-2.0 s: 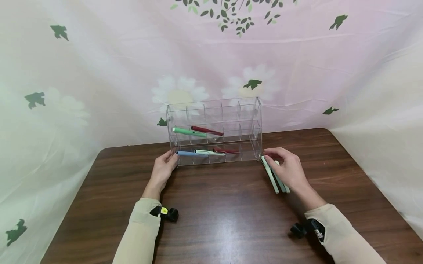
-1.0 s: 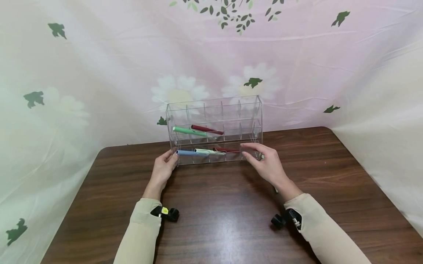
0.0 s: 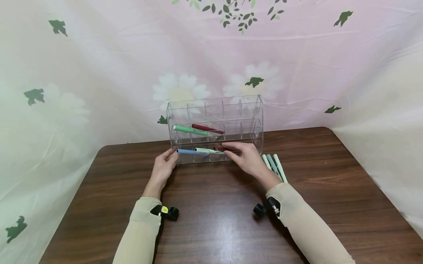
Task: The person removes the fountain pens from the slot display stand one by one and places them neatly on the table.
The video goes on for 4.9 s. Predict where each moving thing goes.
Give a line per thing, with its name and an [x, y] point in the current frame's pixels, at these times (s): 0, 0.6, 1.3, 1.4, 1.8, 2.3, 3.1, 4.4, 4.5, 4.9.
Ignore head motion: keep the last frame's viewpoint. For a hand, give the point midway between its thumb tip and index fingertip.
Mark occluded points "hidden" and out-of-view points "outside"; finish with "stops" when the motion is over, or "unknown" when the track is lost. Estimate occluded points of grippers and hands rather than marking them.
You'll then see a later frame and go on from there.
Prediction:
dark red fountain pen: [225, 149] [227, 149] [227, 150] [227, 150] [227, 150] [228, 150] [233, 142] [250, 141] [253, 141] [260, 144]
right hand: [227, 149] [226, 150] [225, 151] [226, 151] [226, 151] [226, 150] [232, 141] [253, 137] [255, 137] [263, 140]

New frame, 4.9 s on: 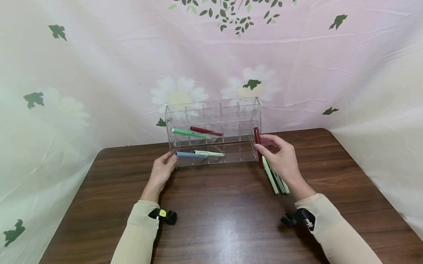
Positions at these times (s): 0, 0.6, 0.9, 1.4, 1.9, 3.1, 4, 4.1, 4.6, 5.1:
dark red fountain pen: [258, 145] [271, 153] [275, 158] [282, 162] [286, 171] [285, 174] hidden hidden hidden [285, 172]
right hand: [261, 142] [272, 147] [278, 151] [286, 155] [289, 163] [291, 163] [272, 151] [268, 150] [252, 147] [237, 148]

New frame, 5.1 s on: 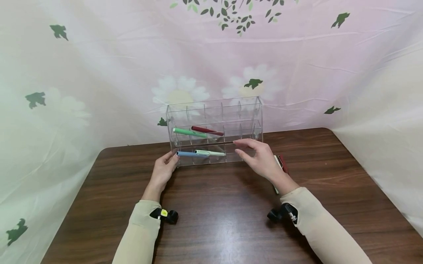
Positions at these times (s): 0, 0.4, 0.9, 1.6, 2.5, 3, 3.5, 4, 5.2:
pale mint fountain pen: [210, 153] [210, 153] [210, 153] [210, 153] [209, 154] [209, 153] [211, 149] [214, 145] [232, 142]
right hand: [238, 147] [227, 148] [216, 150] [210, 152] [210, 154] [210, 153] [212, 150] [214, 146] [232, 141]

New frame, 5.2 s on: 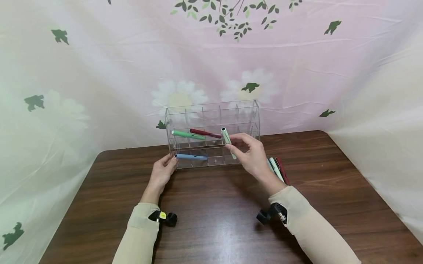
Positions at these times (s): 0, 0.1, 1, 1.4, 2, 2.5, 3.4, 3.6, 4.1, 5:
pale mint fountain pen: [229, 144] [230, 145] [246, 150] [256, 152] [269, 157] [277, 160] [290, 171] [291, 172] [291, 175] [290, 177]
right hand: [230, 143] [232, 144] [249, 149] [257, 149] [269, 152] [280, 155] [293, 165] [293, 166] [291, 168] [294, 162]

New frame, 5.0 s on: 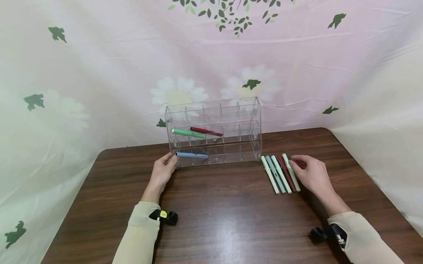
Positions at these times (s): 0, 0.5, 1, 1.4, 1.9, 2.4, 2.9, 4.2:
right hand: [296, 160] [288, 154] [277, 148] [268, 143] [254, 140] [242, 136] [229, 134] [205, 129]

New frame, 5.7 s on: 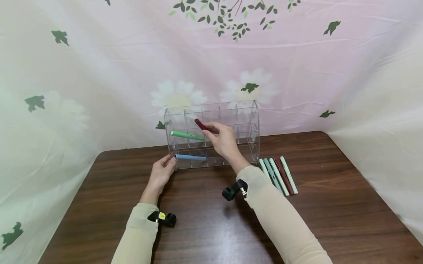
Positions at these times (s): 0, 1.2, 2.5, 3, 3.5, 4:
dark red fountain pen: [206, 128] [212, 122] [226, 124] [232, 127] [241, 134] [251, 141]
right hand: [205, 128] [212, 120] [228, 121] [234, 124] [243, 130] [253, 136]

